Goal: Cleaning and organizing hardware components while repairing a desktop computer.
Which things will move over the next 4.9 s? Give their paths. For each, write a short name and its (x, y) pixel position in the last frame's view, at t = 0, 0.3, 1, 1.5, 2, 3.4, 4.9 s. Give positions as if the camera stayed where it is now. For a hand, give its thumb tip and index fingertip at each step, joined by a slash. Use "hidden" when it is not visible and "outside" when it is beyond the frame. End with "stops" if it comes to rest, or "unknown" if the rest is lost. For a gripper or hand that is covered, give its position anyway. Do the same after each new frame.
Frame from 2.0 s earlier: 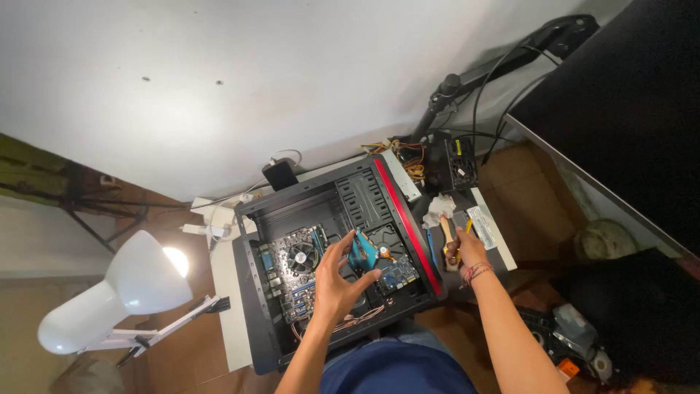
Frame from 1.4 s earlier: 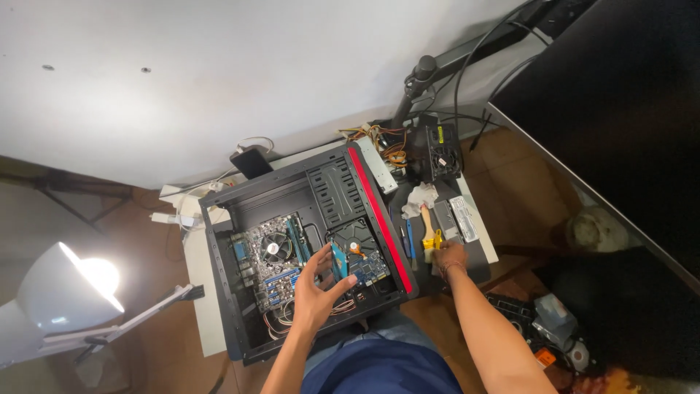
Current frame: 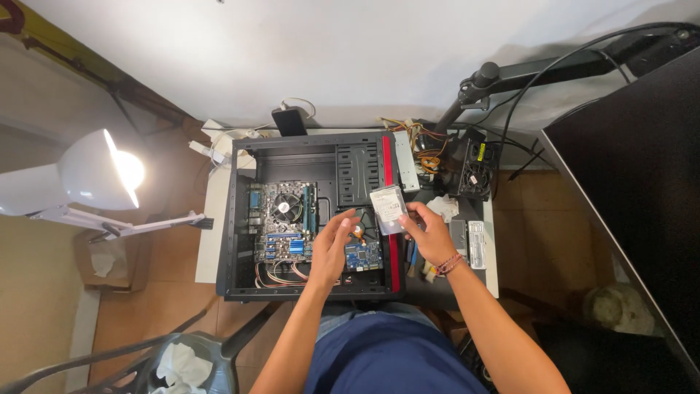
small laptop hard drive with silver label and teal board: (388, 210) (369, 212) (382, 206) (471, 227) (461, 244) (450, 238) (413, 249)
left hand: (347, 221)/(354, 211) (329, 230)/(327, 221) (336, 239)/(332, 226) (343, 227)/(339, 219) (343, 220)/(339, 216) (342, 226)/(343, 221) (338, 227)/(337, 224)
right hand: (400, 221)/(398, 214) (381, 208)/(381, 203) (401, 220)/(402, 212) (478, 245)/(484, 240) (465, 255)/(469, 253) (454, 247)/(457, 243) (418, 263)/(424, 257)

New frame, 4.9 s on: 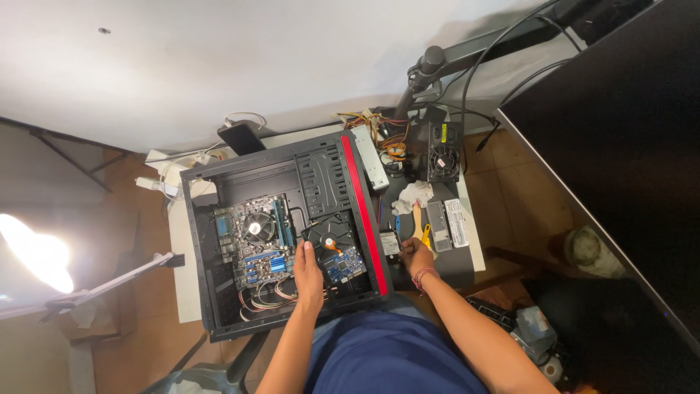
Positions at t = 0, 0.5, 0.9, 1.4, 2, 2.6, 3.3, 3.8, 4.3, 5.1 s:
black hard drive with blue circuit board: (335, 251) (335, 251) (335, 251) (330, 247) (327, 252) (325, 256) (308, 258) (304, 220) (304, 199) (340, 160)
left hand: (307, 245)/(307, 239) (305, 244)/(308, 238) (304, 245)/(311, 236) (305, 246)/(308, 237) (305, 250)/(304, 243) (301, 256)/(299, 247) (282, 260)/(285, 254) (272, 218)/(285, 207) (268, 195)/(282, 187) (259, 191)/(267, 176)
right hand: (400, 253)/(404, 246) (401, 252)/(404, 243) (393, 228)/(394, 220) (342, 248)/(347, 235) (334, 254)/(346, 236) (335, 252)/(343, 240) (316, 253)/(322, 237) (313, 210)/(318, 199) (313, 179)/(324, 178) (362, 152)/(363, 149)

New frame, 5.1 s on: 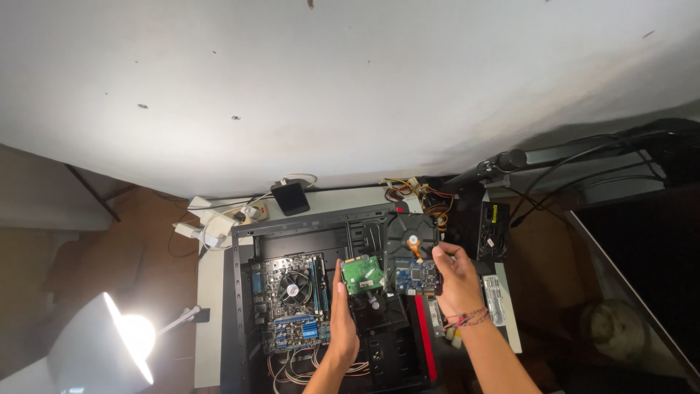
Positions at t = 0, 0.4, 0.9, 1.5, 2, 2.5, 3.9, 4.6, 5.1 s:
black hard drive with blue circuit board: (412, 254) (471, 266) (527, 306) (503, 336) (457, 323) (457, 322) (466, 321) (465, 319) (458, 314)
black hard drive with green circuit board: (370, 291) (371, 317) (377, 339) (402, 344) (406, 345) (404, 348) (403, 346) (406, 340) (386, 327)
left hand: (340, 282)/(340, 261) (336, 308)/(343, 282) (347, 330)/(348, 300) (376, 331)/(375, 304) (380, 334)/(378, 307) (378, 337)/(377, 311) (377, 335)/(373, 308) (380, 330)/(379, 303) (366, 318)/(356, 292)
right hand: (439, 253)/(437, 248) (484, 278)/(481, 250) (519, 303)/(540, 283) (497, 335)/(515, 314) (446, 320)/(465, 304) (441, 319)/(466, 303) (445, 319)/(487, 303) (443, 321)/(485, 300) (437, 318)/(475, 293)

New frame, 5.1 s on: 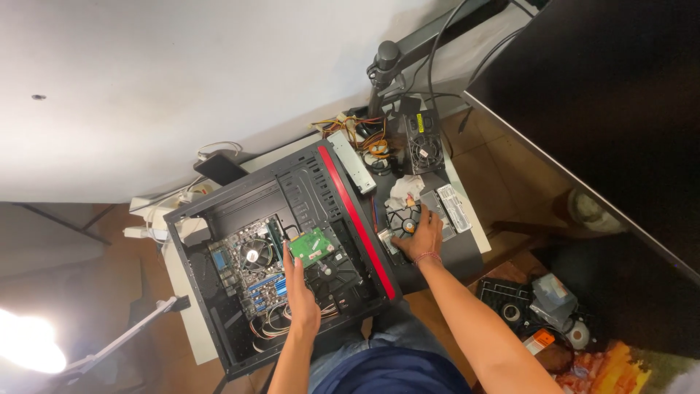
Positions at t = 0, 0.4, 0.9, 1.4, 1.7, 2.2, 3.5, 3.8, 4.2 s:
black hard drive with green circuit board: (320, 262) (310, 238) (307, 219) (304, 212) (304, 217) (306, 219) (297, 213) (291, 218) (292, 223)
left hand: (297, 260)/(287, 240) (295, 236)/(274, 223) (295, 211)/(273, 200) (315, 216)/(265, 203) (314, 218)/(268, 211) (300, 245)/(272, 232) (269, 302)/(269, 291) (268, 311)/(268, 299) (267, 323)/(269, 313)
right hand: (393, 240)/(423, 203) (393, 240)/(421, 203) (392, 241)/(423, 207) (396, 241)/(422, 205) (392, 236)/(409, 203) (395, 244)/(395, 234) (302, 240)/(312, 213) (290, 248)/(295, 228) (283, 268)/(297, 257)

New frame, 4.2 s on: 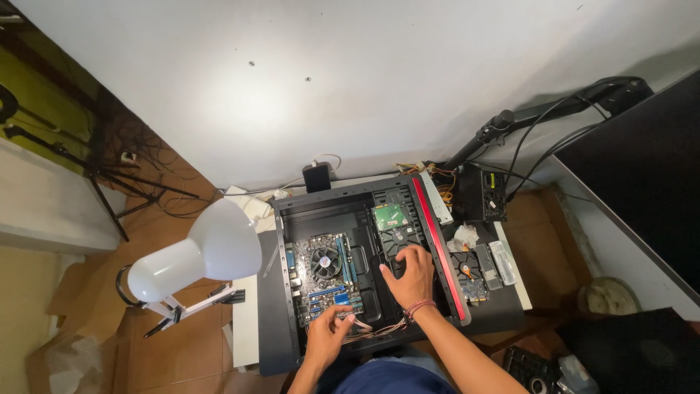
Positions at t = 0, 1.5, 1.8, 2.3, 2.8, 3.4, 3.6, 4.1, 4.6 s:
black hard drive with green circuit board: (396, 232) (499, 279) (592, 354) (551, 372) (533, 360) (533, 361) (534, 362) (543, 354) (543, 354)
left hand: (352, 318)/(350, 310) (365, 288)/(368, 284) (387, 279)/(389, 275) (414, 257)/(413, 253) (398, 257)/(404, 253) (396, 260)/(402, 257) (399, 259)/(406, 257) (413, 260)/(419, 258) (393, 258)/(401, 256)
right hand: (383, 268)/(399, 261) (473, 291)/(532, 278) (565, 341)/(623, 369) (536, 363)/(562, 386) (514, 351)/(549, 368) (511, 358)/(555, 369) (513, 360)/(558, 370) (518, 329)/(531, 333) (468, 282)/(501, 266)

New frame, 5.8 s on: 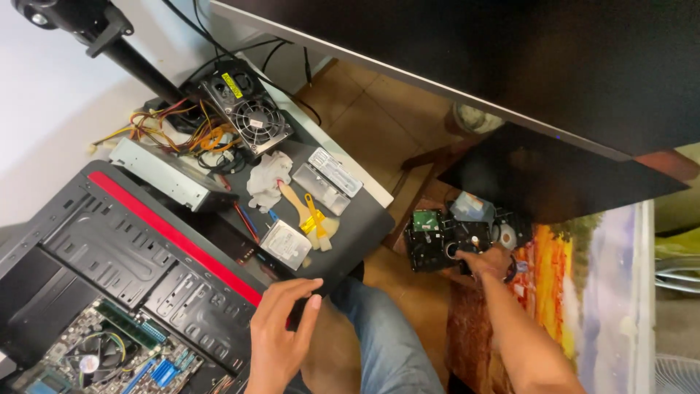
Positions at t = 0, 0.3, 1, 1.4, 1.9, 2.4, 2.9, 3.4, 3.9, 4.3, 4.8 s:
small laptop hard drive with silver label and teal board: (285, 244) (285, 244) (285, 244) (285, 244) (278, 248) (275, 234) (318, 158) (311, 133) (304, 142) (303, 143) (276, 151)
black hard drive with blue circuit board: (472, 243) (486, 230) (487, 218) (452, 245) (452, 245) (452, 245) (452, 245) hidden hidden hidden hidden
left hand: (316, 297)/(314, 283) (324, 298)/(323, 284) (329, 304)/(325, 290) (324, 314)/(321, 302) (243, 381)/(235, 365) outside/(172, 387) outside (183, 381)/(178, 369) (219, 345)/(210, 332) (206, 333)/(195, 324) (200, 325)/(191, 322)
right hand: (457, 253)/(497, 244) (463, 236)/(503, 238) (468, 223)/(505, 221) (444, 222)/(459, 218) (264, 271)/(275, 237) (274, 251)/(280, 240) (320, 162)/(326, 161) (307, 132)/(313, 126) (304, 139)/(310, 135) (304, 140)/(313, 132) (294, 158)/(299, 136)

